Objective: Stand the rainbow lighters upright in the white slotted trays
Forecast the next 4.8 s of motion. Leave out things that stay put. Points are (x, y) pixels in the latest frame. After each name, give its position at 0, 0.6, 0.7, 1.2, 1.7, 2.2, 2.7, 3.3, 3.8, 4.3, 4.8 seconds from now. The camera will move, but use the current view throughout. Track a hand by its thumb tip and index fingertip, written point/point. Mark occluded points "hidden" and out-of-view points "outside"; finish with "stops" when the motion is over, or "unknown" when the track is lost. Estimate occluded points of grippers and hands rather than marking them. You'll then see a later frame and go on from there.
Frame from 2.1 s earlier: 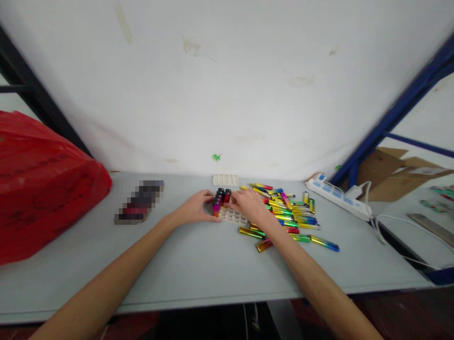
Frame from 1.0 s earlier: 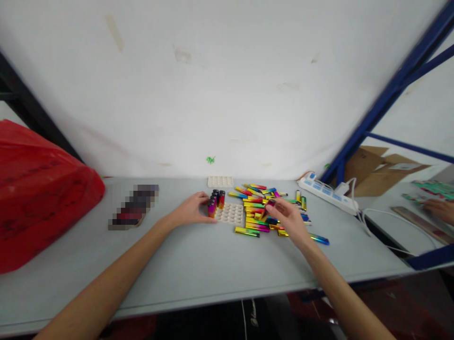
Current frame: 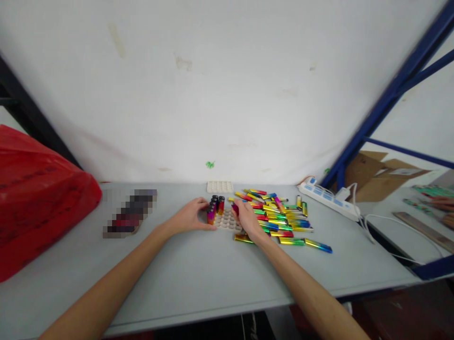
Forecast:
magenta-gold rainbow lighter: (236, 209) (227, 211) (223, 210) stops
magenta-gold rainbow lighter: (279, 204) (279, 204) (279, 204) (279, 204) (279, 204) (278, 204) (268, 197) (242, 206) (239, 211) (237, 209) (224, 215)
right hand: (233, 196)/(232, 217) (224, 205)/(228, 211) (222, 207)/(226, 211) (220, 208)/(223, 209) (219, 210)/(224, 208) (271, 206)/(269, 204) (266, 199)/(267, 197) (241, 196)/(238, 203) (232, 205)/(244, 218) (232, 203)/(236, 213) (223, 209)/(231, 219)

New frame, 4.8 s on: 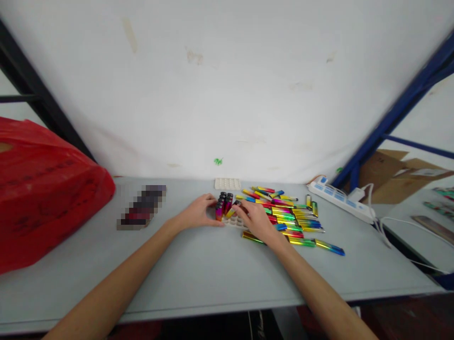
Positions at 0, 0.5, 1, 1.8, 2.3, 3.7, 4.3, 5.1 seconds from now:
blue-gold rainbow lighter: hidden hidden hidden (278, 194) (278, 189) (248, 205) (235, 212) (226, 215)
right hand: (232, 206)/(239, 216) (224, 214)/(229, 214) (279, 194)/(273, 191) (275, 196)/(271, 194) (275, 190)/(272, 190) (239, 202)/(247, 214) (230, 215)/(239, 222) (261, 191)/(260, 194)

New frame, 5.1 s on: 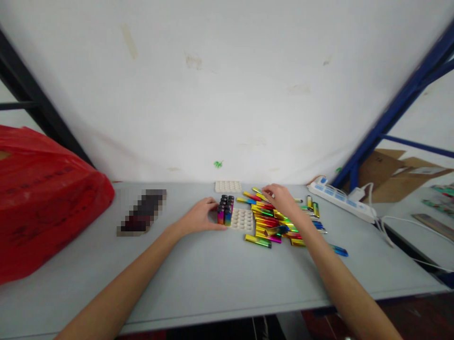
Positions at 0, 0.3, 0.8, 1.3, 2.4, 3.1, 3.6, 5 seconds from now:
gold rainbow lighter: (260, 193) (260, 192) (262, 184) (247, 210) (245, 203) (237, 205) stops
right hand: (262, 193)/(261, 196) (267, 201)/(267, 202) (267, 185)/(266, 184) (244, 202)/(242, 207) (242, 200)/(243, 210) (235, 206)/(238, 207) (248, 200)/(248, 200) (248, 190)/(250, 211)

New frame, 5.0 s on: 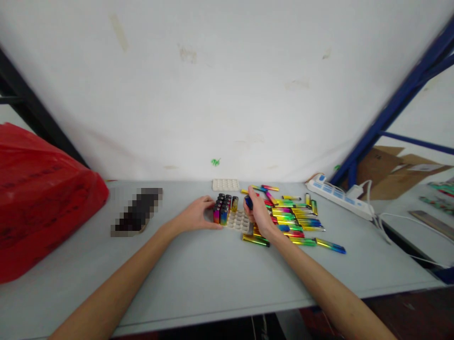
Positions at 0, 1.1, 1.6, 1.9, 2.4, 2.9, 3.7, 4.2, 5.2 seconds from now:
blue-gold rainbow lighter: (249, 202) (249, 204) (246, 207) (236, 206) stops
green-gold rainbow lighter: (255, 240) (255, 240) (255, 240) (255, 240) (255, 240) (256, 242) (250, 196) (249, 207) (237, 211)
right hand: (245, 188)/(248, 210) (246, 190)/(248, 211) (240, 202)/(245, 208) (235, 202)/(241, 210) (244, 219)/(251, 224) (268, 245)/(262, 242) (242, 194)/(243, 201) (240, 206)/(247, 215) (235, 210)/(242, 217)

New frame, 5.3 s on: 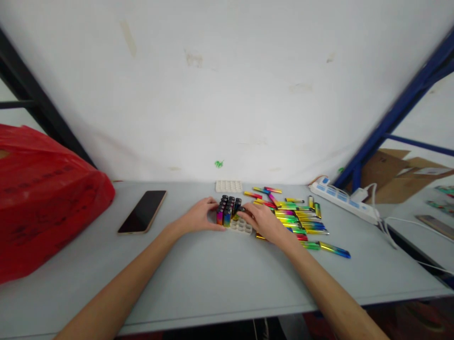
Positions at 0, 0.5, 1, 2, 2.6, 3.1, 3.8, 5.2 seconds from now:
magenta-gold rainbow lighter: (268, 238) (268, 238) (269, 236) (253, 201) (250, 208) (247, 214) (236, 214) (236, 213)
right hand: (237, 213)/(243, 218) (237, 213)/(246, 217) (278, 243)/(273, 237) (248, 189)/(249, 203) (246, 196)/(250, 214) (240, 210)/(246, 218) (229, 219)/(242, 222) (253, 192)/(257, 206)

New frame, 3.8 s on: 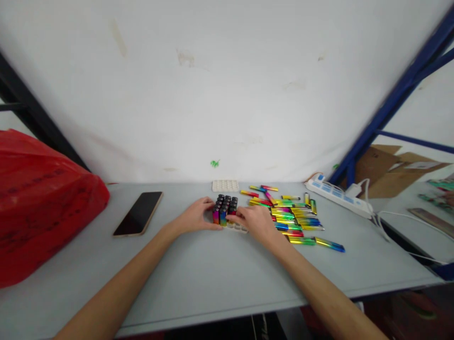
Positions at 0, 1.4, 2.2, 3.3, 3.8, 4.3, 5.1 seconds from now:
magenta-gold rainbow lighter: hidden (254, 197) (246, 206) (230, 219) stops
red-gold rainbow lighter: hidden hidden hidden (265, 202) (269, 200) (267, 195) (253, 196)
right hand: (226, 218)/(238, 221) (249, 191)/(253, 205) (240, 207)/(244, 216) (228, 223)/(235, 222) (267, 198)/(265, 197) (267, 198)/(265, 196) (248, 193)/(245, 200)

